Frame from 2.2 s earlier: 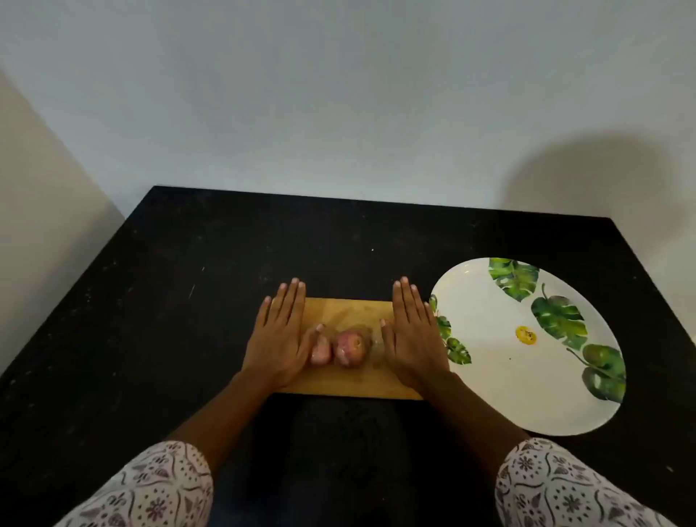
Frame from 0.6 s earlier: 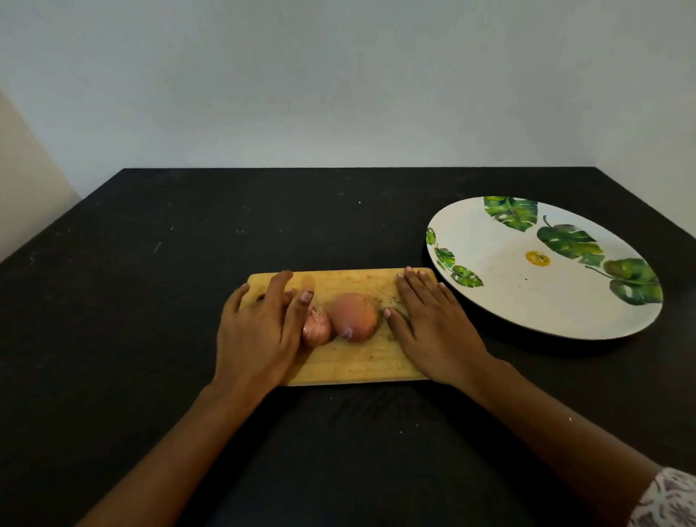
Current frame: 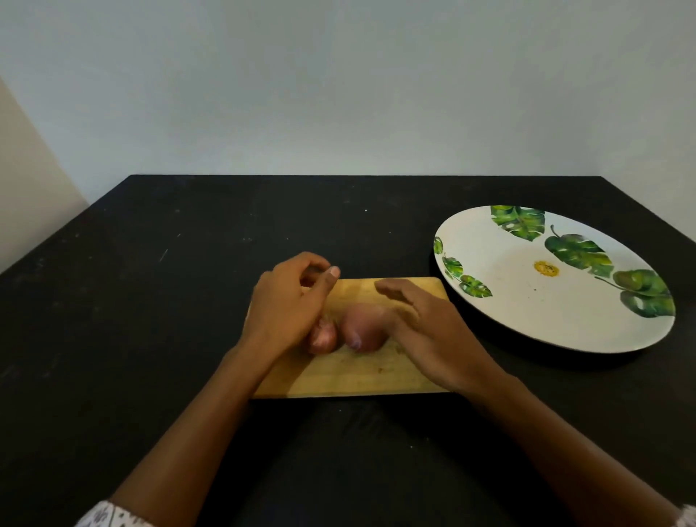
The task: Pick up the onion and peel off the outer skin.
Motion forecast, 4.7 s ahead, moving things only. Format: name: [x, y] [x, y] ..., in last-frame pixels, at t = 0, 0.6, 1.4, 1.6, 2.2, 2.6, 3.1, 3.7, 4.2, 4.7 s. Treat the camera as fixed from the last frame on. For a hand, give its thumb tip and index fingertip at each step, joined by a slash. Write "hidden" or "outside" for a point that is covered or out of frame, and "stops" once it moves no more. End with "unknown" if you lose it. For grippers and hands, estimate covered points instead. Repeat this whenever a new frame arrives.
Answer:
larger red onion: [364, 327] [373, 329] [378, 268] [386, 269] [388, 263] [385, 265] [391, 262] [375, 271] stops
left hand: [335, 266]/[334, 262] [369, 312]/[375, 284] [351, 250]/[356, 222] [355, 252]/[356, 230] [343, 261]/[351, 247] [369, 269]/[365, 240] [355, 258]/[356, 243] stops
right hand: [372, 307]/[372, 278] [350, 346]/[365, 289] [378, 278]/[377, 251] [393, 270]/[376, 258] [394, 268]/[376, 250] [381, 280]/[379, 250] [395, 264]/[385, 249] [386, 263]/[366, 257] stops

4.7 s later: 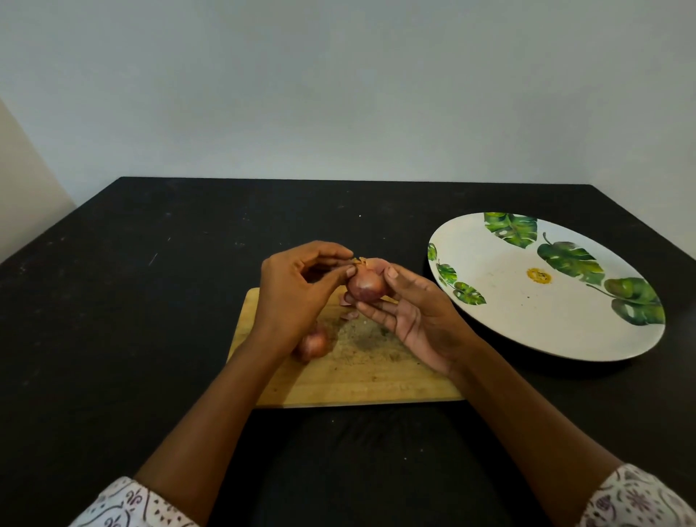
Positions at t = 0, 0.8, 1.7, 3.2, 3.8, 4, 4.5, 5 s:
large curled piece of onion skin: hidden hidden hidden hidden [346, 247] [337, 243] [332, 302] [332, 302]
left hand: [352, 269]/[352, 248] [349, 262]/[332, 238] [368, 279]/[363, 249] [358, 268]/[369, 261] [326, 245]/[330, 248] [316, 241]/[320, 243] [329, 263]/[336, 254] [358, 271]/[360, 257]
right hand: [384, 271]/[358, 265] [381, 289]/[358, 263] [376, 289]/[361, 260] [370, 278]/[357, 265] [373, 289]/[355, 261] [373, 288]/[356, 261] stops

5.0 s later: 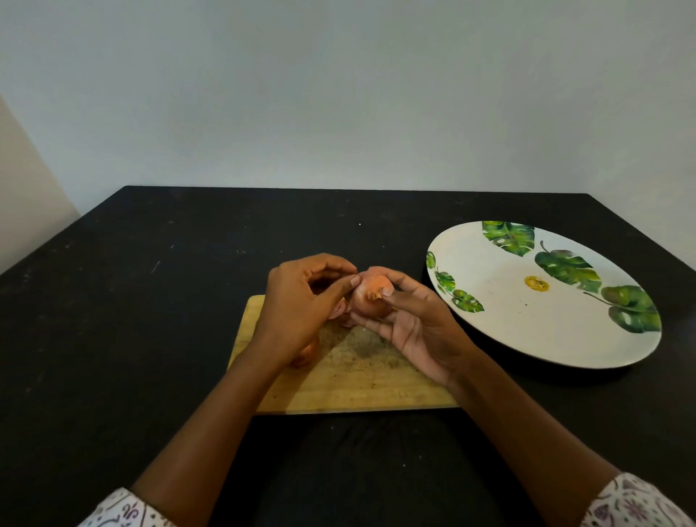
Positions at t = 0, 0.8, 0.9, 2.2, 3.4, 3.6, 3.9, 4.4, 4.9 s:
larger red onion: [372, 294] [371, 294] [371, 294] [385, 305] [374, 300] [374, 297] [376, 295] [389, 284] [389, 295]
left hand: [358, 279]/[359, 265] [353, 282]/[349, 268] [352, 280]/[348, 268] [315, 265]/[306, 250] [367, 288]/[370, 272] [361, 286]/[363, 271] [357, 283]/[348, 269] [356, 273]/[361, 261] [369, 296]/[375, 264]
right hand: [376, 292]/[361, 274] [378, 295]/[362, 271] [379, 295]/[360, 272] [394, 294]/[357, 274] [387, 280]/[357, 277] [384, 287]/[358, 277] [376, 297]/[371, 275] [389, 273]/[383, 262] [394, 277]/[377, 282]

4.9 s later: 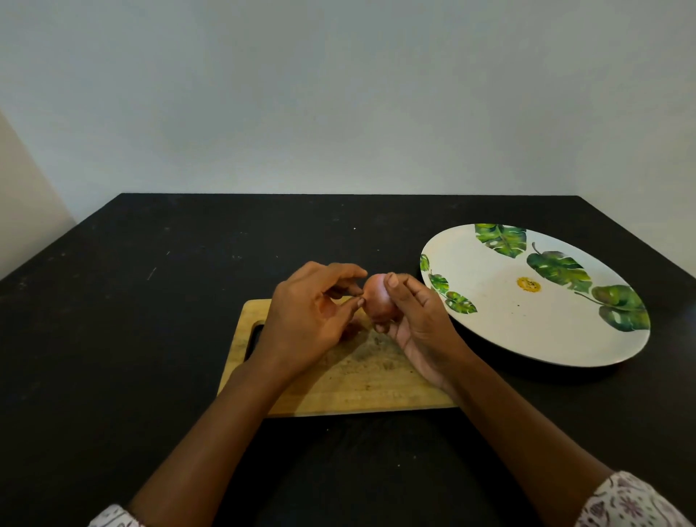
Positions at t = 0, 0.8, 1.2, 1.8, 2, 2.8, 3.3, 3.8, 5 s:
larger red onion: [382, 298] [368, 292] [370, 295] [372, 302] [372, 300] [369, 296] [367, 297] [370, 297] [386, 285]
left hand: [362, 299]/[367, 267] [328, 277]/[329, 266] [354, 302]/[360, 278] [357, 301]/[361, 283] [356, 304]/[359, 292] [359, 284]/[347, 258] [355, 280]/[338, 250] [351, 281]/[333, 260] [357, 282]/[355, 266]
right hand: [386, 280]/[370, 284] [371, 293]/[364, 267] [374, 292]/[364, 273] [374, 290]/[361, 281] [376, 287]/[360, 281] [392, 270]/[356, 277] [371, 291]/[367, 274] [338, 321]/[372, 270] [361, 303]/[397, 257]

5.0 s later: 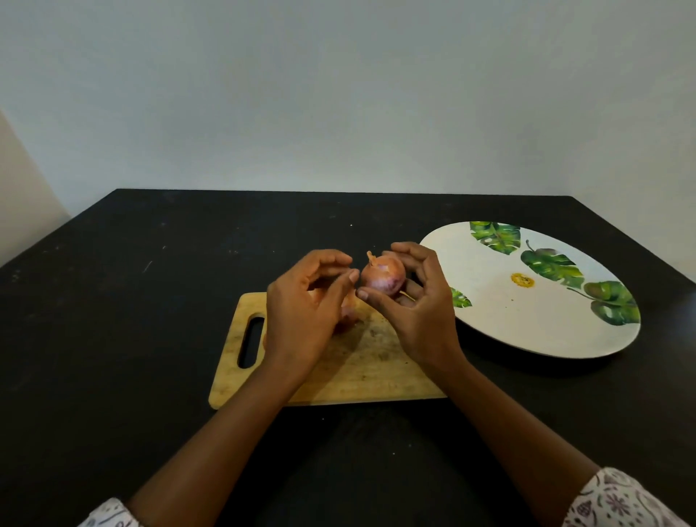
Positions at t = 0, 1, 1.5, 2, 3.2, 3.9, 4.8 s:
larger red onion: [383, 276] [366, 282] [369, 286] [370, 291] [375, 290] [384, 282] [375, 290]
left hand: [355, 272]/[352, 256] [347, 275]/[348, 249] [349, 286]/[356, 258] [349, 287]/[325, 245] [359, 287]/[363, 258] [338, 267]/[345, 258] [366, 290]/[361, 265]
right hand: [358, 293]/[393, 249] [349, 313]/[364, 255] [357, 318]/[364, 258] [354, 324]/[366, 267] [369, 317]/[358, 269] [364, 306]/[381, 259] [373, 304]/[363, 263]

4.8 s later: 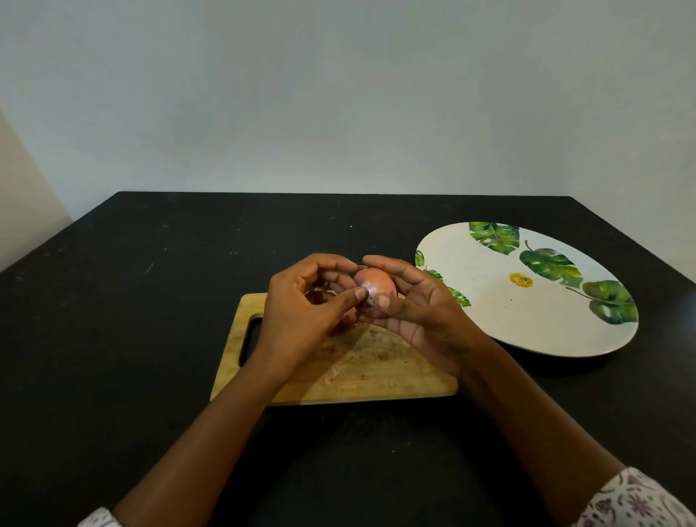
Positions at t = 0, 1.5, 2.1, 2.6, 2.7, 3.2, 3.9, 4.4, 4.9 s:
larger red onion: [374, 290] [385, 279] [380, 285] [391, 280] [388, 282] [377, 290] [377, 288] [384, 288] [371, 298]
left hand: [365, 290]/[360, 265] [363, 285]/[362, 275] [377, 304]/[366, 258] [366, 296]/[361, 259] [369, 296]/[358, 259] [382, 310]/[367, 255] [374, 308]/[362, 264] [380, 298]/[367, 268] [388, 312]/[366, 253]
right hand: [372, 303]/[362, 263] [365, 305]/[385, 257] [354, 313]/[379, 264] [361, 303]/[394, 256] [357, 305]/[391, 257] [357, 310]/[381, 264] [356, 309]/[376, 267] [360, 307]/[393, 261] [359, 314]/[371, 269]

